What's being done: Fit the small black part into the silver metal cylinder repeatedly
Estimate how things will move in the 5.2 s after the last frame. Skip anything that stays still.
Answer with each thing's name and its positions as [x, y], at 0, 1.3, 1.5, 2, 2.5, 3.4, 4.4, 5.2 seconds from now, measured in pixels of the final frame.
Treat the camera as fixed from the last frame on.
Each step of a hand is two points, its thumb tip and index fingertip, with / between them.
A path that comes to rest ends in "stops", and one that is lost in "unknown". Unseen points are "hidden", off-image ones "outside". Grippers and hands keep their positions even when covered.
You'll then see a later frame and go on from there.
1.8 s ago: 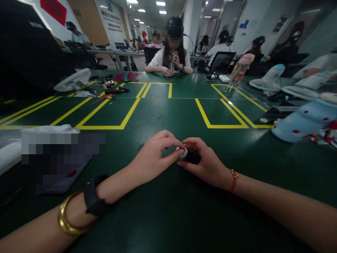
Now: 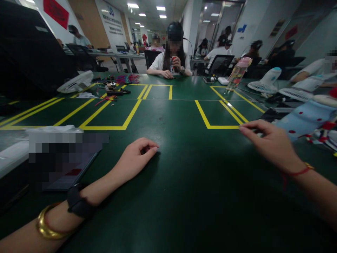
silver metal cylinder: hidden [269, 143] [249, 145] [191, 150] [187, 152] [232, 140] hidden [274, 146]
small black part: [240, 127] hidden hidden hidden [188, 147] [181, 157] [230, 134] hidden
left hand: [159, 148]/[159, 149] [158, 149]/[159, 151] [159, 149]/[159, 151] [158, 149]/[159, 150] [187, 146]/[189, 146] [166, 147]/[167, 145] [157, 146]/[158, 148] [157, 147]/[158, 149]
right hand: [244, 131]/[243, 129] [277, 144]/[280, 135] unknown

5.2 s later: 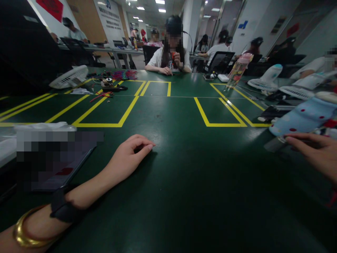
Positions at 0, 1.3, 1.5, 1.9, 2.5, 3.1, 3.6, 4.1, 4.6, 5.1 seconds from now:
silver metal cylinder: [274, 144] [183, 150] [184, 151] [190, 152] [208, 143] hidden hidden [276, 143] [276, 143] [272, 141]
small black part: hidden [183, 146] [185, 147] [179, 150] [180, 158] [180, 158] [230, 136] hidden hidden hidden
left hand: [153, 146]/[155, 147] [163, 146]/[167, 143] [182, 148]/[185, 146] [177, 150]/[177, 150] [167, 148]/[169, 145] [156, 144]/[156, 146] [155, 146]/[155, 148] stops
right hand: [288, 143]/[290, 137] [185, 160]/[183, 140] [183, 162]/[183, 142] [191, 162]/[190, 146] [212, 151]/[210, 133] [242, 152]/[247, 135] [236, 140]/[231, 137] [287, 138]/[287, 135] [289, 139]/[290, 133] [273, 142]/[281, 132]

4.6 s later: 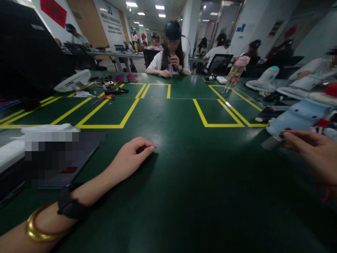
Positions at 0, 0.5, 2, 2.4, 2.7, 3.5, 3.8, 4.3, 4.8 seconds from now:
silver metal cylinder: [272, 142] [267, 140] [186, 150] [256, 134] [264, 138] stops
left hand: [155, 147]/[156, 149] [156, 147]/[156, 150] [181, 157]/[180, 153] [157, 147]/[155, 146] [158, 146]/[156, 147] [159, 149]/[159, 152] stops
right hand: [283, 137]/[284, 132] [268, 141]/[276, 131] [189, 160]/[187, 143] [249, 139]/[258, 128] [244, 144]/[255, 127] [269, 133]/[271, 132] [274, 133]/[278, 133] [273, 134]/[273, 132] [275, 134]/[275, 128]

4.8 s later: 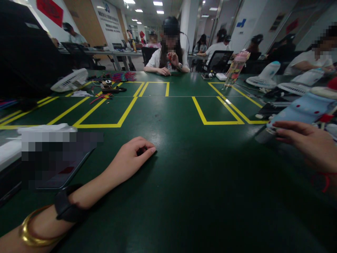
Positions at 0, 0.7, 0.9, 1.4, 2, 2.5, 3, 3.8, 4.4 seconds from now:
silver metal cylinder: [265, 134] [183, 148] [182, 150] [185, 149] [225, 132] [264, 135] [264, 135] [264, 135] [217, 138]
small black part: hidden [185, 143] [183, 144] [176, 141] [177, 155] [177, 155] [243, 122] hidden hidden
left hand: [156, 149]/[155, 151] [155, 149]/[155, 151] [159, 147]/[160, 146] [178, 144]/[176, 143] [164, 150]/[163, 144] [152, 143]/[150, 144] [152, 145]/[152, 147] stops
right hand: [276, 131]/[276, 125] [190, 155]/[188, 142] [185, 159]/[185, 140] [186, 157]/[185, 139] [223, 139]/[225, 125] [220, 149]/[221, 134] [245, 128]/[245, 125] [272, 130]/[276, 131] [220, 143]/[223, 129]

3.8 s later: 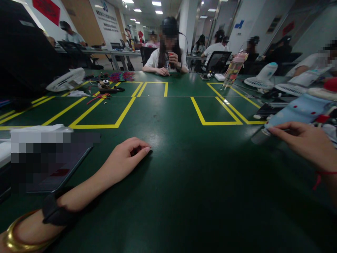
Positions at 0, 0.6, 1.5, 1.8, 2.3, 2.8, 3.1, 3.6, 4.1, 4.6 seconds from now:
silver metal cylinder: [261, 136] [216, 139] [183, 150] [184, 149] [231, 133] [261, 135] [261, 135] [261, 135] [261, 135] [258, 136]
small black part: hidden hidden [186, 142] [177, 153] [176, 154] [176, 154] [188, 141] hidden hidden hidden
left hand: [150, 149]/[151, 149] [151, 148]/[151, 149] [184, 140]/[185, 141] [178, 151]/[175, 150] [154, 144]/[154, 143] [147, 141]/[146, 146] [147, 143]/[147, 147] stops
right hand: [270, 130]/[273, 131] [219, 144]/[222, 130] [183, 160]/[182, 142] [186, 158]/[183, 142] [229, 139]/[233, 127] [207, 154]/[206, 140] [193, 142]/[192, 141] [270, 129]/[272, 128] [267, 130]/[270, 128] [258, 138]/[265, 129]

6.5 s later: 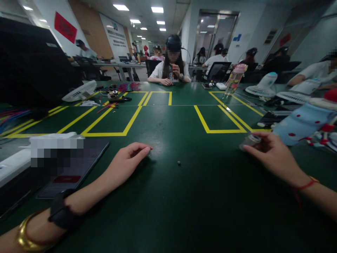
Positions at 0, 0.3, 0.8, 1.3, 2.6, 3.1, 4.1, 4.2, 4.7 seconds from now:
silver metal cylinder: [250, 143] [263, 145] [263, 145] [263, 145] [223, 147] [186, 160] [191, 159] [191, 159] [235, 143]
small black part: [179, 163] [179, 163] [217, 136] hidden hidden [186, 154] [183, 164] stops
left hand: [151, 149]/[153, 150] [152, 150]/[153, 152] [152, 151]/[153, 155] [154, 154]/[154, 157] [155, 154]/[155, 158] [171, 152]/[174, 147] [182, 162]/[181, 161] [183, 164]/[181, 163] [162, 151]/[161, 149]
right hand: [244, 148]/[250, 135] [243, 151]/[249, 135] [221, 140]/[219, 138] [271, 138]/[272, 137] [226, 155]/[228, 139] [187, 170]/[188, 146] [190, 167]/[187, 151] [190, 167]/[187, 151] [231, 149]/[235, 135]

